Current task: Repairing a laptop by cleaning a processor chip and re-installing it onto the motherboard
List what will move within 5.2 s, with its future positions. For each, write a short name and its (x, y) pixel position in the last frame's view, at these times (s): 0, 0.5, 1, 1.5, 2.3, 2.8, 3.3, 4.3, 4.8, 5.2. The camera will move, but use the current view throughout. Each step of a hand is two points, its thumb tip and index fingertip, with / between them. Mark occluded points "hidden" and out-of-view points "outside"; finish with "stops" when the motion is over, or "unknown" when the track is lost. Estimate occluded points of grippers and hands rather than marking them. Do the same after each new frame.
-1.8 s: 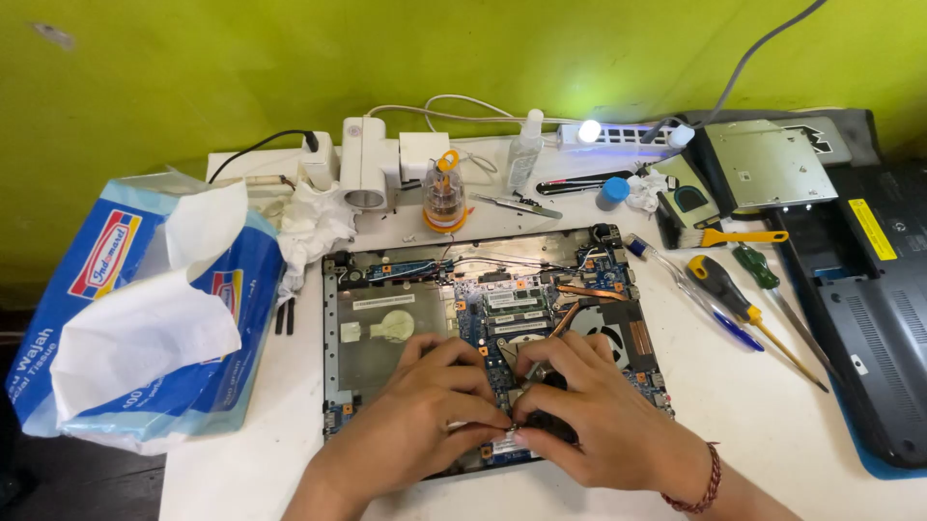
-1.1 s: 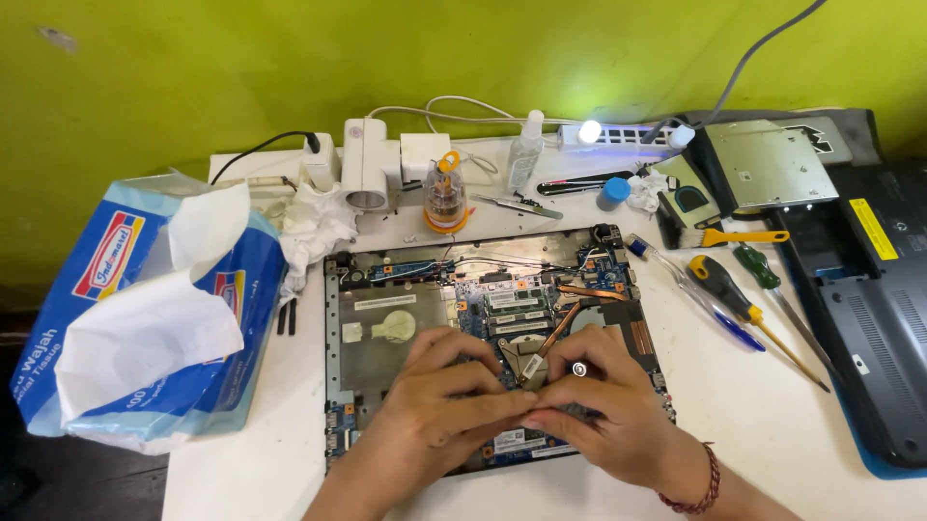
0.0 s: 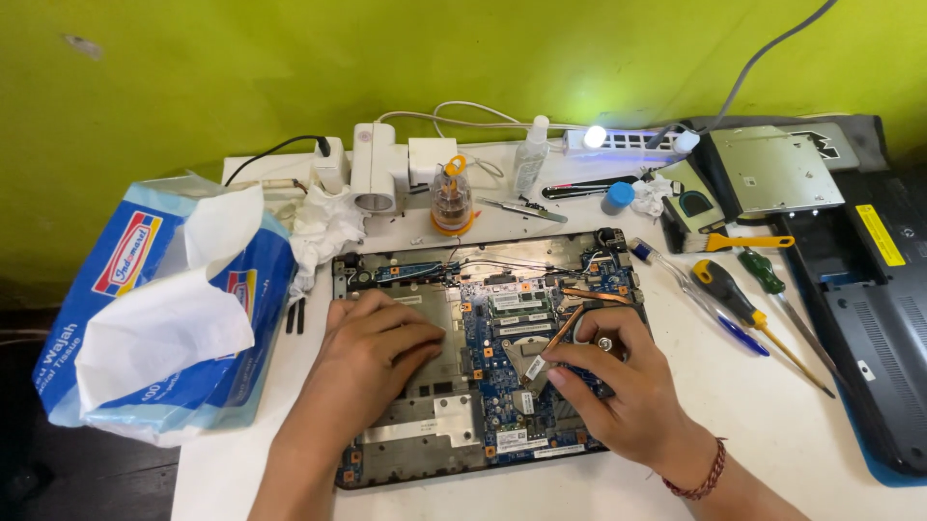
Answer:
small chip card with white label: (511, 440) (511, 440) (511, 439) (510, 431) (515, 411) (486, 360) (447, 323) (477, 344) stops
thin silver precision screwdriver: (603, 346) (560, 377) (540, 377) (535, 373) hidden hidden hidden (689, 337) stops
clear and blue toothbrush: (702, 300) (702, 300) (702, 300) (702, 300) (702, 300) (702, 300) (671, 268) (597, 372) (585, 391) (587, 394)
left hand: (441, 348)/(442, 338) (467, 380)/(462, 339) (505, 430)/(484, 421) (504, 417)/(477, 422) (505, 407)/(510, 390) (479, 359)/(480, 345) (441, 325)/(443, 295) (486, 352)/(489, 338) stops
right hand: (555, 369)/(548, 351) (520, 439)/(523, 407) (520, 415)/(528, 416) (522, 408)/(528, 412) (524, 426)/(511, 385) (681, 303)/(665, 264) (677, 285)/(685, 255) (571, 402)/(572, 394) (534, 419)/(560, 422) (538, 423)/(561, 425)

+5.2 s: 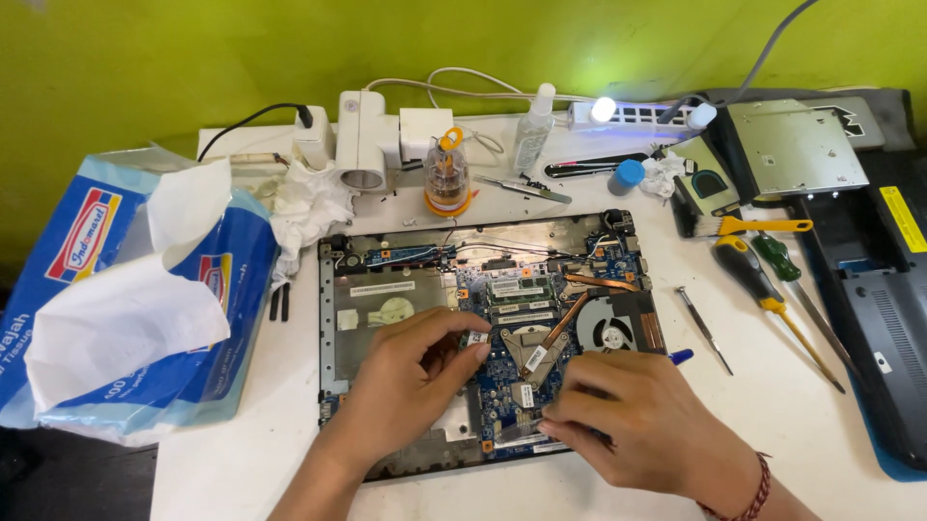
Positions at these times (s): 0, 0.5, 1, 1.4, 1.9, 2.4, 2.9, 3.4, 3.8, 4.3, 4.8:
clear and blue toothbrush: (597, 397) (614, 387) (613, 385) (599, 394) (605, 395) (618, 392) (623, 389) (600, 392) (588, 396) stops
right hand: (539, 418)/(563, 421) (554, 406)/(569, 408) (558, 405)/(579, 408) (545, 415)/(569, 421) (553, 416)/(576, 418) (565, 407)/(578, 409) (564, 406)/(580, 407) (544, 408)/(561, 412) (524, 415)/(545, 415) (522, 424)/(543, 420) (526, 417)/(547, 416)

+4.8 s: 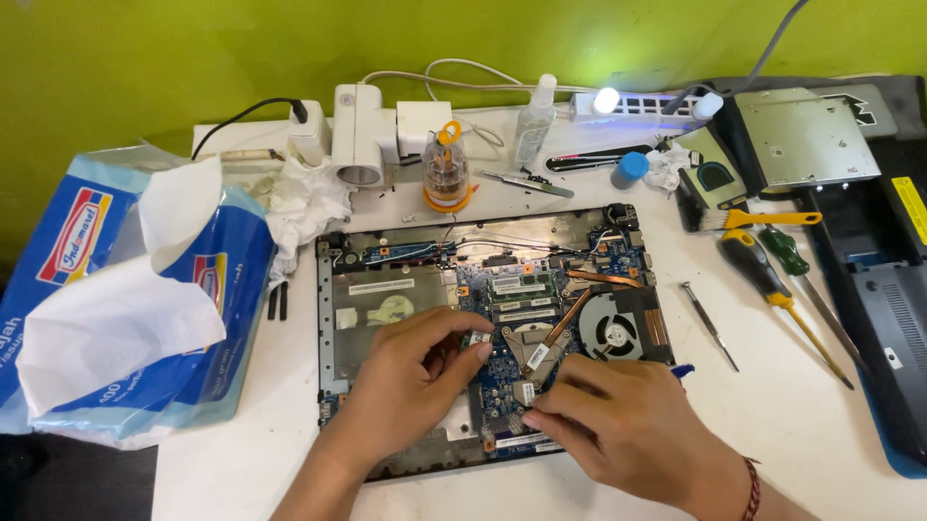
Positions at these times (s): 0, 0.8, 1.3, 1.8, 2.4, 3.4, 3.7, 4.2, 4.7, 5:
clear and blue toothbrush: (594, 398) (622, 388) (598, 394) (605, 396) (601, 407) (628, 389) (625, 391) (628, 391) (621, 389) (611, 390)
right hand: (529, 416)/(550, 415) (558, 404)/(573, 407) (532, 409)/(556, 412) (545, 417)/(568, 419) (543, 425)/(565, 422) (570, 410)/(589, 409) (561, 409)/(585, 409) (568, 411)/(597, 411) (555, 408)/(583, 411) (545, 409)/(584, 414)

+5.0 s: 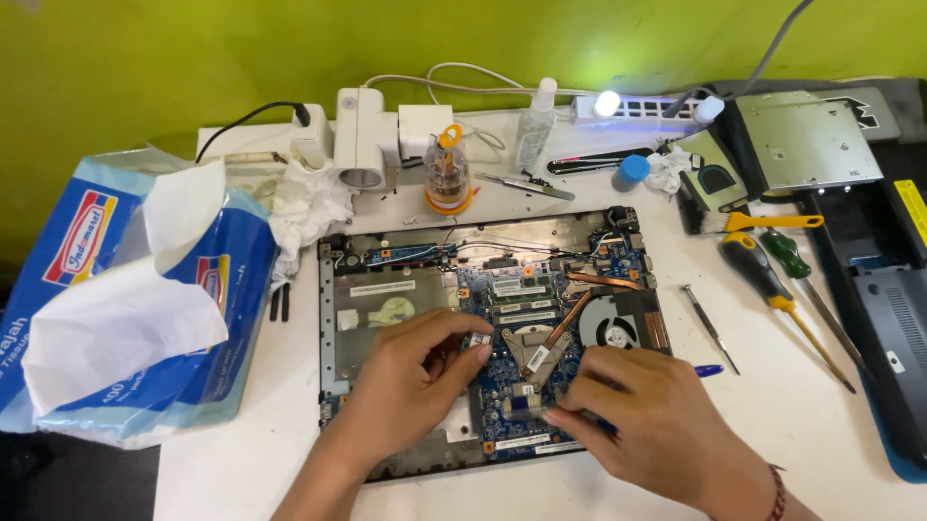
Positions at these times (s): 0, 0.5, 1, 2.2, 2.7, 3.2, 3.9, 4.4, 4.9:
clear and blue toothbrush: (610, 392) (610, 386) (607, 350) (597, 395) (602, 388) (603, 386) (618, 379) (594, 400) (597, 374)
right hand: (544, 411)/(583, 415) (550, 411)/(578, 411) (611, 365)/(595, 337) (601, 400)/(590, 393) (600, 394)/(592, 385) (599, 393)/(590, 379) (623, 389)/(615, 372) (589, 402)/(580, 392) (587, 376)/(582, 368)

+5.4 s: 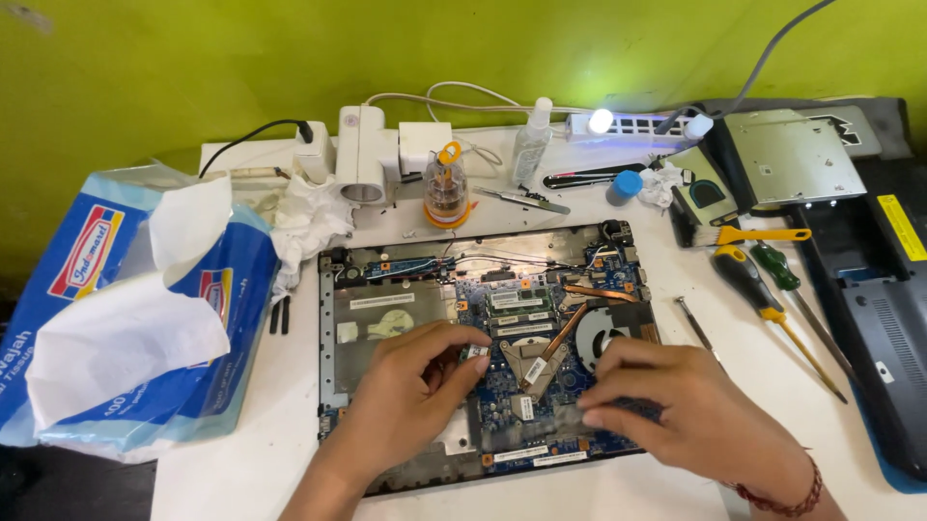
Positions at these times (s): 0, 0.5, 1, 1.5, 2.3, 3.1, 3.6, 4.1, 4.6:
small chip card with white label: (477, 353) (478, 352) (477, 353) (495, 375) (458, 342) (320, 281) (353, 282) (385, 296) (395, 303)
clear and blue toothbrush: (598, 411) (672, 261) (681, 264) (671, 272) stops
crumpled white tissue: (310, 220) (310, 220) (310, 220) (310, 220) (310, 220) (294, 220) (354, 260) (406, 288) (421, 300)
left hand: (485, 360)/(490, 348) (484, 361)/(490, 346) (484, 362)/(490, 348) (499, 392)/(488, 357) (451, 343)/(444, 332) (307, 279)/(302, 280) (343, 287)/(331, 279) (378, 300)/(367, 288) (393, 310)/(378, 291)
right hand: (586, 415)/(583, 408) (694, 283)/(683, 251) (704, 287)/(693, 256) (608, 341)/(603, 318) (636, 287)/(636, 269) (365, 230)/(335, 213) (376, 267)/(369, 259) (409, 298)/(407, 252) (425, 282)/(429, 262)

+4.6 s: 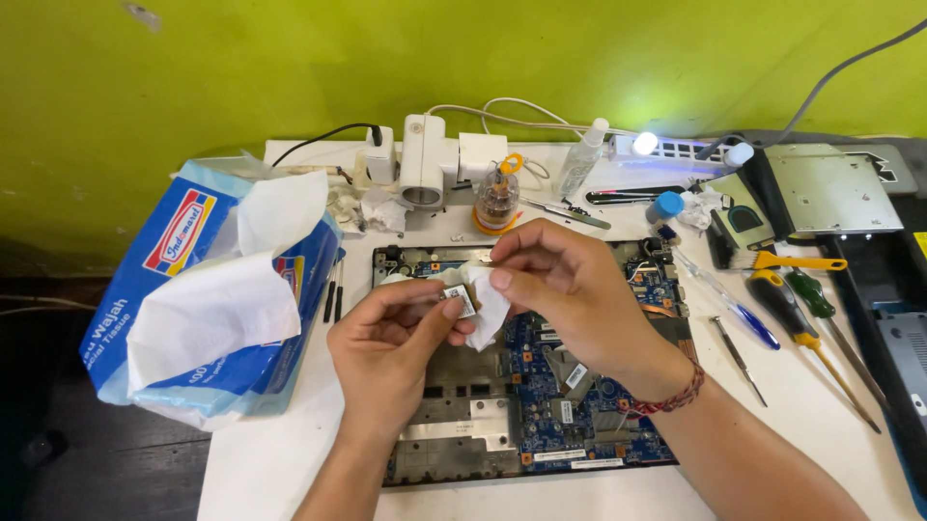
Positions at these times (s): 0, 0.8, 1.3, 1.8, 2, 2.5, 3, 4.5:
crumpled white tissue: (485, 300) (473, 319) (475, 319) (485, 279) (483, 304) (476, 316) (482, 323) (475, 304)
left hand: (457, 308)/(444, 289) (458, 309)/(440, 289) (461, 308)/(446, 289) (442, 300)/(429, 284) (449, 304)/(435, 283) (461, 309)/(449, 290) (472, 316)/(453, 301) (474, 316)/(467, 298)
right hand: (492, 283)/(494, 265) (478, 307)/(481, 277) (483, 305)/(511, 296) (512, 269)/(548, 273) (493, 285)/(522, 277) (481, 293)/(500, 284) (485, 291)/(514, 300) (492, 304)/(523, 312)

